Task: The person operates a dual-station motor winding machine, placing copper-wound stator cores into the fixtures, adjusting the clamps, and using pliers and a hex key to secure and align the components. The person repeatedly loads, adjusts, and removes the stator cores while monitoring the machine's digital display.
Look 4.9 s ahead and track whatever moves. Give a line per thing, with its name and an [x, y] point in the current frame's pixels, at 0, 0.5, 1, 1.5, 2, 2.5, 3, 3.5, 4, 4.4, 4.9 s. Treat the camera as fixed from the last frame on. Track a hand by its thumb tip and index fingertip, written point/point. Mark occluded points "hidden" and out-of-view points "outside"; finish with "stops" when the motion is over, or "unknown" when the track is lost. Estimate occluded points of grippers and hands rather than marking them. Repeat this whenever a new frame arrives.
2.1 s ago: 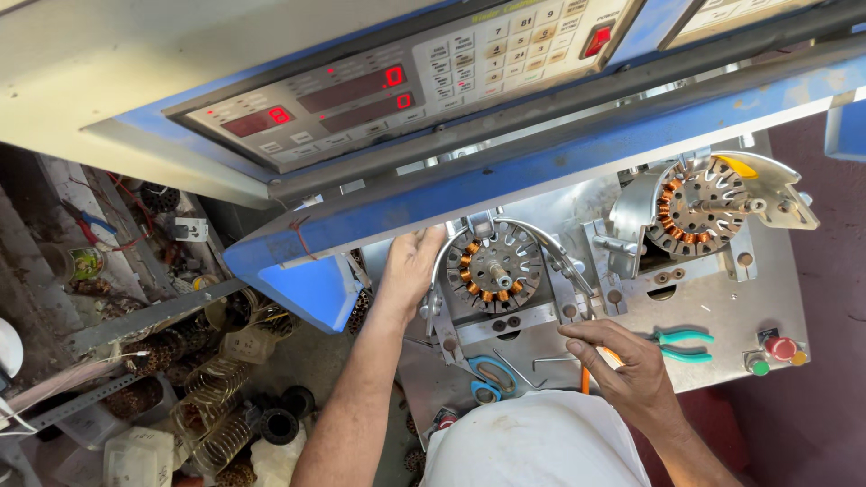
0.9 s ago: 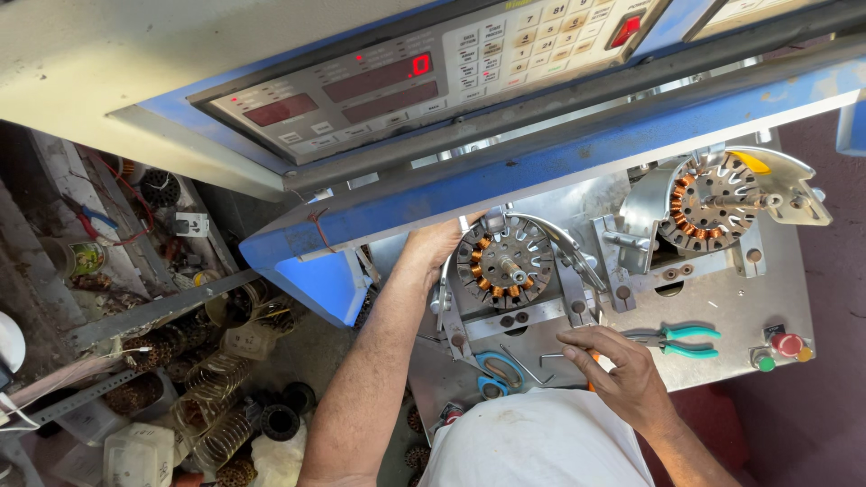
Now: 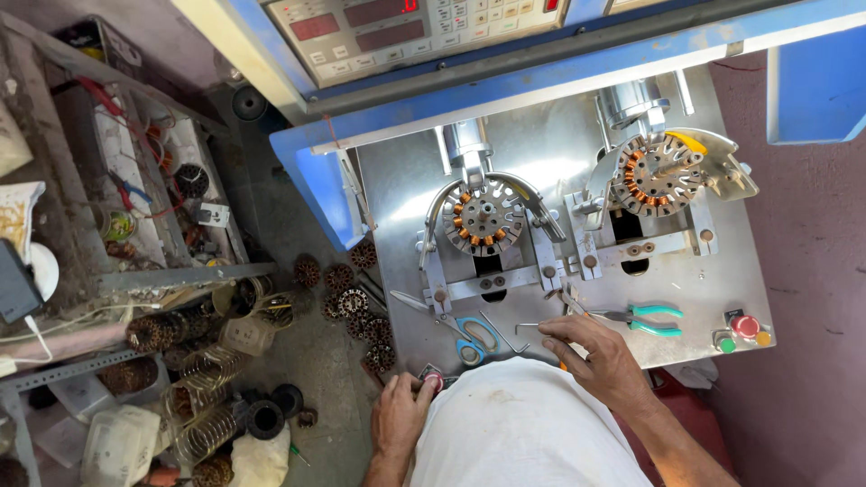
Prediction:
left hand: [437, 380]/[417, 382] [445, 392]/[422, 368] [451, 398]/[428, 359] [455, 398]/[433, 364] [443, 393]/[434, 368] [443, 395]/[434, 369] [442, 394]/[433, 370] [442, 392]/[433, 369] [442, 392]/[434, 369] [443, 393]/[434, 370] [434, 338]/[424, 329]
right hand: [546, 345]/[543, 328] [567, 349]/[560, 331] [565, 330]/[558, 312] [553, 314]/[547, 298] [555, 313]/[548, 297] [556, 312]/[549, 296] [558, 312]/[552, 297] [558, 315]/[552, 298] [558, 314]/[553, 296] [560, 317]/[554, 301] [555, 275]/[554, 262]

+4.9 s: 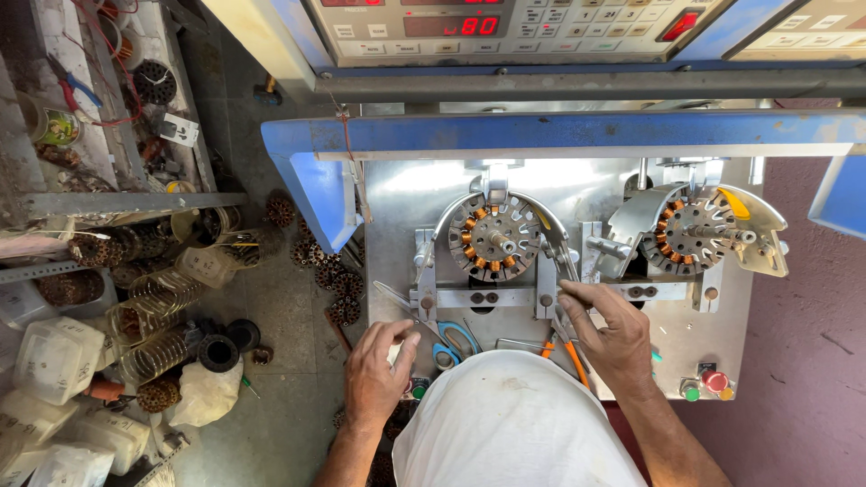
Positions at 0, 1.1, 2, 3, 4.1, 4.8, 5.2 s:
left hand: [416, 338]/[407, 324] [431, 277]/[426, 252] stops
right hand: [561, 304]/[563, 289] [567, 266]/[576, 252] [566, 264]/[571, 249] stops

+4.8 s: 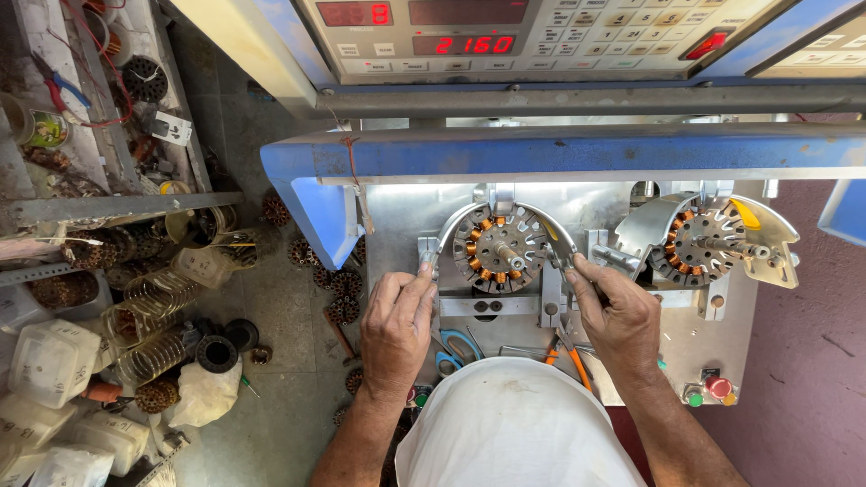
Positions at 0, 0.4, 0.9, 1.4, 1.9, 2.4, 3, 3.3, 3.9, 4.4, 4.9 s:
left hand: [433, 289]/[430, 267] [433, 289]/[430, 266] [434, 289]/[430, 266] [434, 289]/[432, 265] [433, 289]/[431, 265] [434, 289]/[431, 266] [435, 291]/[431, 266] [434, 289]/[431, 266] [434, 290]/[432, 267] [434, 290]/[431, 267] [419, 341]/[396, 323]

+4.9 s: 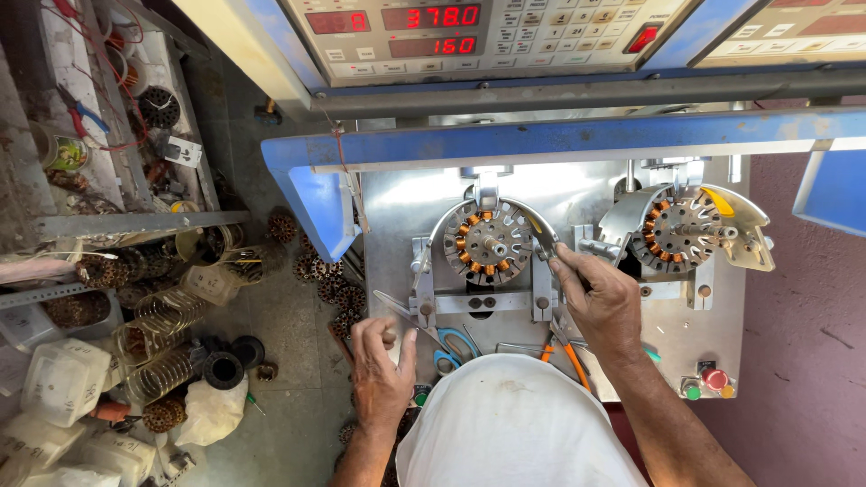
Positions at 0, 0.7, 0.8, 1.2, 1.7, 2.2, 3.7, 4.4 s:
left hand: [415, 335]/[392, 319] [413, 393]/[399, 370] [412, 392]/[399, 370] [412, 391]/[402, 368] [413, 391]/[400, 364] stops

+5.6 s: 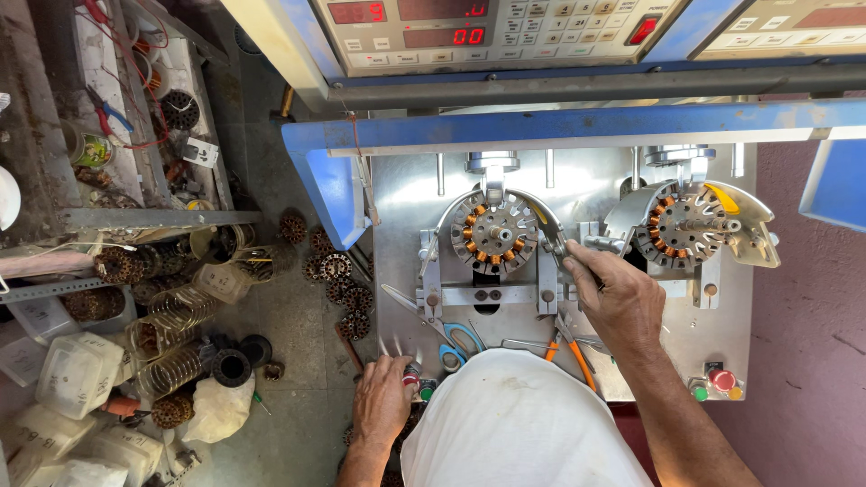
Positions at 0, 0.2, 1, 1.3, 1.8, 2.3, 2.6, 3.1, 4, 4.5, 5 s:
orange-handled cutting pliers: [563, 341] [563, 341] [563, 341] [563, 341] [563, 341] [563, 341] [563, 341] [563, 341] [563, 341] [562, 344] [596, 361]
left hand: [414, 389]/[405, 357] [415, 385]/[409, 357] [508, 149]/[502, 146] [518, 154]/[511, 147] [511, 149]/[507, 140] [499, 150]/[495, 151] [461, 180]/[449, 172] [424, 371]/[409, 353] [412, 398]/[410, 364] [401, 405]/[402, 366] [414, 396]/[407, 363]
right hand: [569, 265]/[572, 249] [571, 265]/[572, 249] [515, 292]/[539, 256] [518, 293]/[541, 260] [518, 297]/[540, 261] [517, 297]/[538, 261] [518, 298]/[537, 258] [533, 334]/[541, 307] [509, 371]/[515, 358] [571, 359]/[586, 346] [617, 377]/[620, 360]

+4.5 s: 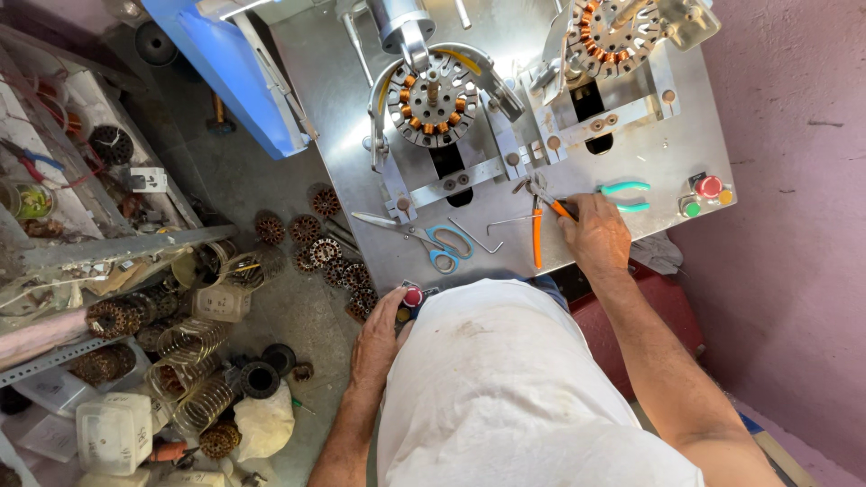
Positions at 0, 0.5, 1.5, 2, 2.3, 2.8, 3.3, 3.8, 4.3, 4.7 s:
orange-handled cutting pliers: [545, 208] [582, 211] [648, 163] stops
dark hex key: hidden [550, 192] [538, 194] [543, 193] [542, 189] [490, 138] [489, 136] stops
left hand: [415, 324]/[402, 288] [423, 310]/[407, 284] [488, 195]/[485, 176] [475, 112]/[469, 97] [440, 68]/[469, 60] [443, 73]/[465, 70] [441, 73]/[468, 69] [445, 77]/[469, 70] stops
right hand: [560, 221]/[568, 202] [607, 217]/[604, 199] [544, 213]/[550, 199] [542, 207]/[553, 201] [543, 210]/[539, 187] [479, 150]/[480, 138] [478, 146]/[477, 134] stops

